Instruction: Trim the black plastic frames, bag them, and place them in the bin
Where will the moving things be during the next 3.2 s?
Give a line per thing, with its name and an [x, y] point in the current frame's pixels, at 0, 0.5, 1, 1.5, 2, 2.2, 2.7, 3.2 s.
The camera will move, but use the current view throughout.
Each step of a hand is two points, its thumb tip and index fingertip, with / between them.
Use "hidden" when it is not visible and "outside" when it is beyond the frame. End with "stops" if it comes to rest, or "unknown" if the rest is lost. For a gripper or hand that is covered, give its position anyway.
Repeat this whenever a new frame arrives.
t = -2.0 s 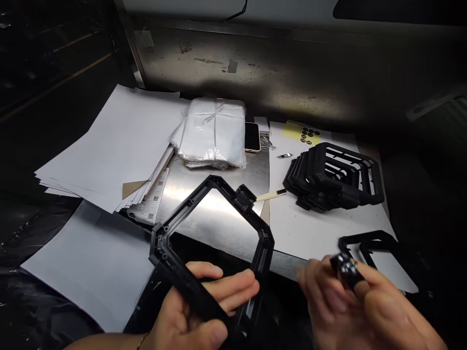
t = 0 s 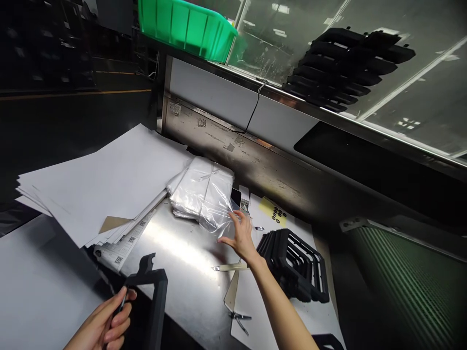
black plastic frame: [135, 301] [125, 334] outside outside outside outside outside outside
clear plastic bag: [217, 206] [202, 254] [100, 336] outside outside outside outside outside
left hand: [128, 286]/[135, 296] [140, 308]/[140, 309] [56, 325]/[58, 323] [49, 337]/[62, 331] outside outside outside outside
right hand: [226, 226]/[229, 214] [173, 279]/[181, 288] [139, 279]/[152, 294] [34, 347]/outside unknown

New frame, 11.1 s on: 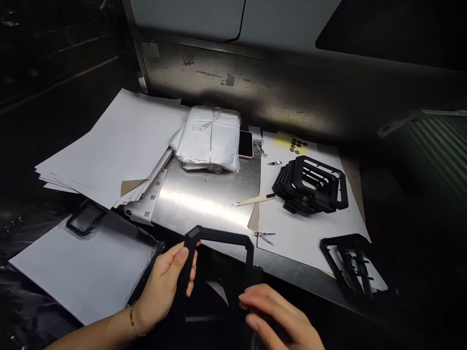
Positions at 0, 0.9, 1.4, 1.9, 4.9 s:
black plastic frame: [217, 282] [218, 278] [198, 253] [233, 273] [215, 250]
left hand: [188, 246]/[199, 254] [192, 245]/[201, 247] [166, 227]/[180, 226] [197, 280]/[202, 250] outside/[213, 288]
right hand: [242, 306]/[232, 293] [225, 257]/[218, 269] [259, 318]/[251, 309] [262, 267]/[247, 257] unknown

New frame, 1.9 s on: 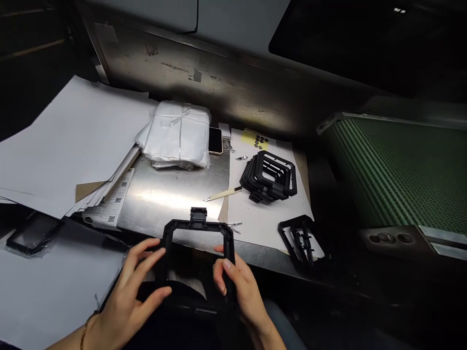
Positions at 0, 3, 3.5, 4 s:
black plastic frame: [197, 267] [176, 248] stops
small metal clippers: [234, 227] hidden hidden [208, 276]
left hand: [162, 281]/[165, 250] outside/[171, 287] outside/[185, 314] outside/[170, 284]

